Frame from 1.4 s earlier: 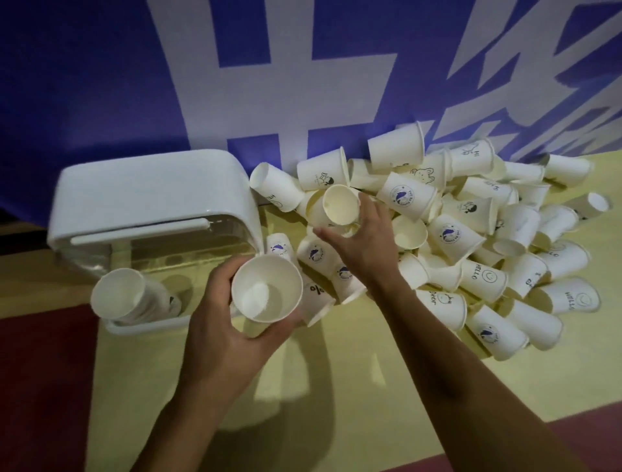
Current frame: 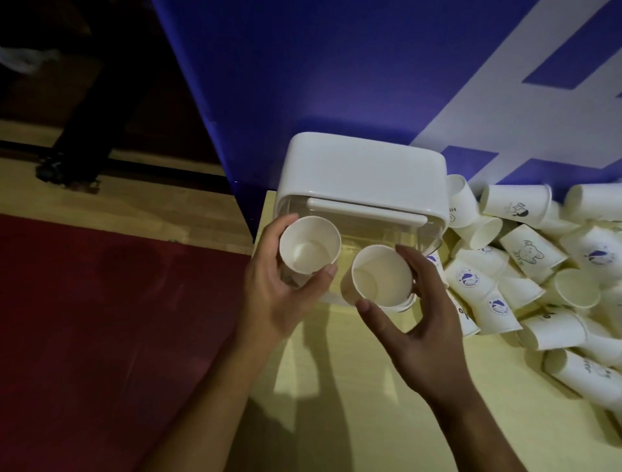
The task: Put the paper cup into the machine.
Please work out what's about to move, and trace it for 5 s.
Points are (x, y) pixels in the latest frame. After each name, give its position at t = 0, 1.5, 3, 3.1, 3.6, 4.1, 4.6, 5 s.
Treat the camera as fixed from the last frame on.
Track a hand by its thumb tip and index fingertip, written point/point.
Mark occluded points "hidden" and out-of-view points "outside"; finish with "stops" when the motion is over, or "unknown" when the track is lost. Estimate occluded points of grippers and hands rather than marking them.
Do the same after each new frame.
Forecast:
white paper cup: (377, 277) (316, 252) (306, 256) (306, 256) (306, 256) (306, 256) (306, 256) hidden
white paper cup with dark cartoon figure: (517, 202) (517, 202) (533, 201) (529, 205) (550, 238) (531, 281) (448, 284) (312, 272)
white paper cup with blue logo: (595, 253) (595, 253) (595, 253) (595, 253) (594, 268) (579, 279) (532, 289) (408, 289)
left hand: (332, 266)/(297, 219) (290, 250)/(300, 232) (518, 233)/(551, 193) (515, 226)/(547, 194) (576, 263)/(558, 211) (580, 317)/(524, 252) (484, 285)/(437, 237) (317, 277)/(298, 238)
right hand: (362, 302)/(392, 255) (297, 275)/(328, 230) (604, 378)/(606, 356) (617, 370)/(620, 348) (587, 286)/outside (568, 298)/(610, 285) (554, 305)/(569, 271) (410, 292)/(418, 252)

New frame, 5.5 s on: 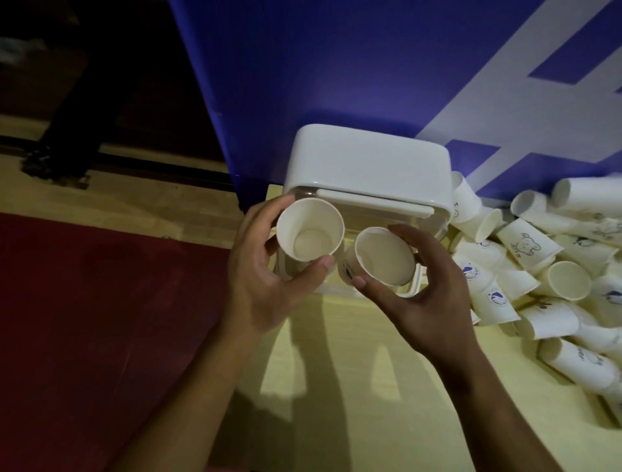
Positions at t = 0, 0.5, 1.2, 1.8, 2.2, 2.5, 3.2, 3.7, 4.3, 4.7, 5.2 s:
white paper cup with dark cartoon figure: (310, 233) (319, 249) hidden hidden hidden hidden hidden hidden hidden hidden hidden
white paper cup with blue logo: (379, 259) (392, 262) (338, 237) (329, 241) (327, 249) (326, 248) (327, 238) (334, 213) (330, 213) (330, 213) hidden
stack of white paper cups: hidden hidden hidden hidden hidden hidden (323, 261) (330, 227) (327, 222) stops
left hand: (325, 257)/(293, 196) (333, 267)/(311, 222) (297, 236)/(301, 214) (297, 228)/(309, 213) (301, 241)/(315, 223) (301, 240)/(313, 222) (306, 242)/(316, 250) (315, 208)/(322, 224) (350, 257)/(336, 241) (504, 283)/(514, 243) (469, 233)/(496, 209)
right hand: (358, 278)/(387, 235) (376, 278)/(403, 237) (314, 259)/(347, 212) (305, 265)/(336, 217) (310, 267)/(338, 223) (310, 266)/(338, 221) (312, 270)/(333, 250) (317, 235)/(339, 232) (362, 271)/(382, 253) (514, 345)/(522, 331) (586, 356)/(591, 343)

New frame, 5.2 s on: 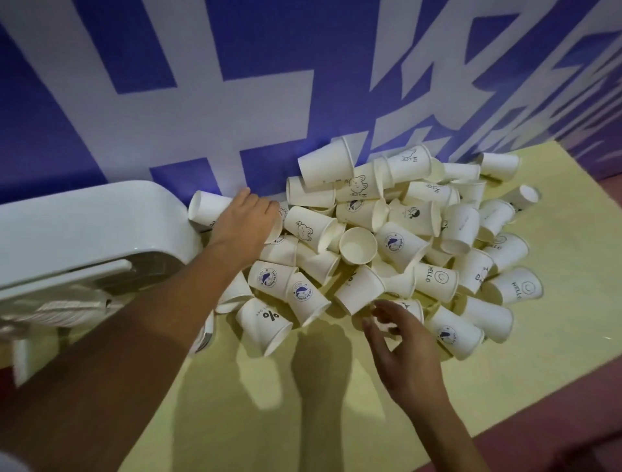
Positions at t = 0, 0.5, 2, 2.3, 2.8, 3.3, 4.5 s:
white paper cup: (267, 224) (239, 254) (52, 362) (72, 357) hidden hidden hidden
white paper cup with animal drawing: (311, 229) (311, 229) (114, 344) (117, 344) (41, 351) (72, 350) (67, 353)
left hand: (257, 238)/(270, 205) (273, 267)/(232, 231) (81, 373)/(44, 337) (98, 369)/(64, 334) outside (17, 364)/(28, 338) (263, 256)/(294, 222)
right hand: (366, 323)/(372, 305) (307, 258)/(339, 215) (74, 378)/(120, 314) (74, 379)/(121, 314) outside/(30, 322) (23, 395)/(59, 324) (311, 343)/(323, 320)

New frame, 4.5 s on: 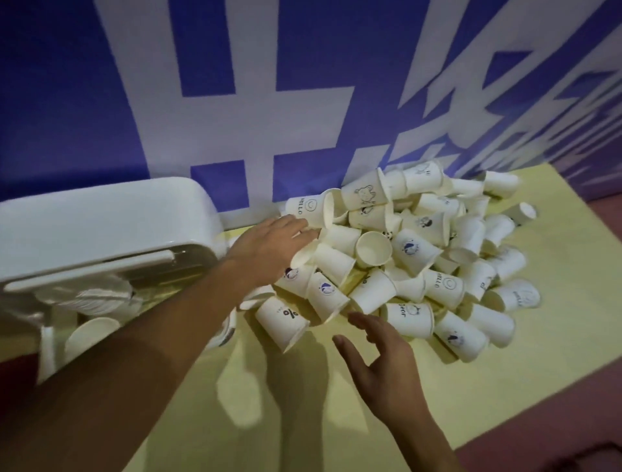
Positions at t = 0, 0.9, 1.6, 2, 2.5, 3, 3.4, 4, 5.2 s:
white paper cup: (299, 248) (265, 267) (91, 361) (10, 360) (84, 346) (73, 350) hidden hidden hidden
white paper cup with blue logo: (415, 251) (415, 251) (271, 297) (144, 347) (153, 348) (113, 337) (79, 336) (102, 343) (98, 344)
white paper cup with HELLO smiley: (309, 209) (309, 209) (309, 209) (309, 209) (309, 209) (309, 209) (309, 209) (309, 209) (325, 219)
left hand: (285, 257)/(316, 226) (282, 276)/(261, 246) (112, 378)/(69, 329) (39, 373)/outside (110, 359)/(72, 321) (76, 351)/(47, 318) (16, 351)/(34, 320) (65, 353)/(76, 325) (333, 237)/(322, 204)
right hand: (338, 337)/(346, 318) (405, 263)/(434, 254) (240, 326)/(272, 272) (96, 399)/(138, 321) (110, 396)/(147, 324) (56, 387)/(106, 314) (29, 387)/(72, 313) (58, 388)/(98, 313) (388, 307)/(399, 287)

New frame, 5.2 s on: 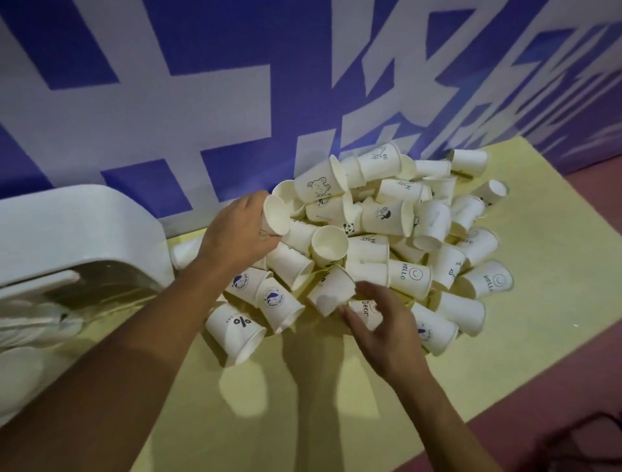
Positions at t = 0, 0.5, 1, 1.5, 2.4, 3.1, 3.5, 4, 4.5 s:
white paper cup with HELLO smiley: (271, 216) (234, 263) (137, 315) outside (11, 378) hidden hidden hidden hidden
white paper cup: (329, 245) (329, 244) (275, 269) (36, 378) (18, 397) outside outside stops
left hand: (282, 235)/(268, 200) (242, 260)/(223, 235) (146, 338)/(116, 289) outside (32, 391)/outside outside outside outside (251, 287)/(266, 253)
right hand: (339, 309)/(355, 284) (314, 258)/(338, 231) (258, 288)/(288, 243) outside/(59, 336) outside/(47, 352) outside outside/(9, 343) (11, 408)/(71, 343) (278, 330)/(293, 303)

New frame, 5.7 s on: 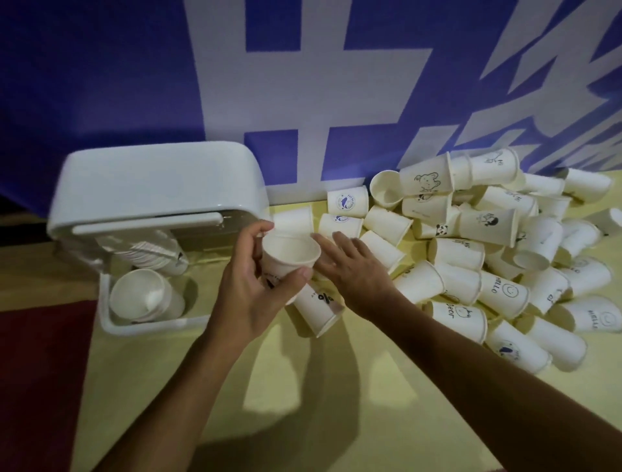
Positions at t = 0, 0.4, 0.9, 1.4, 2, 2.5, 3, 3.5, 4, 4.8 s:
white paper cup with blue logo: (289, 261) (244, 275) (92, 332) (45, 299) (129, 293) (103, 299) hidden hidden hidden hidden
white paper cup with blue logo: hidden (331, 255) (292, 274) (208, 294) (218, 296) (197, 265) (170, 275) (177, 284) (167, 293) (167, 293)
white paper cup with percent sign: (318, 308) (318, 308) (318, 308) (318, 308) (318, 308) (318, 308) (318, 308) (318, 308) (318, 308) (385, 292)
left hand: (306, 273)/(278, 228) (256, 277)/(240, 239) (79, 324)/(91, 285) (68, 319)/(38, 265) (154, 309)/(128, 265) (80, 298)/(86, 261) (80, 284)/(101, 263) (108, 290)/(123, 269) (177, 317)/(185, 285) (399, 319)/(391, 272)
right hand: (342, 293)/(309, 246) (340, 275)/(331, 245) (275, 278)/(267, 283) (130, 337)/(164, 289) (146, 333)/(173, 284) (121, 313)/(148, 260) (100, 323)/(131, 266) (106, 317)/(144, 270) (217, 328)/(240, 303) (478, 310)/(453, 329)

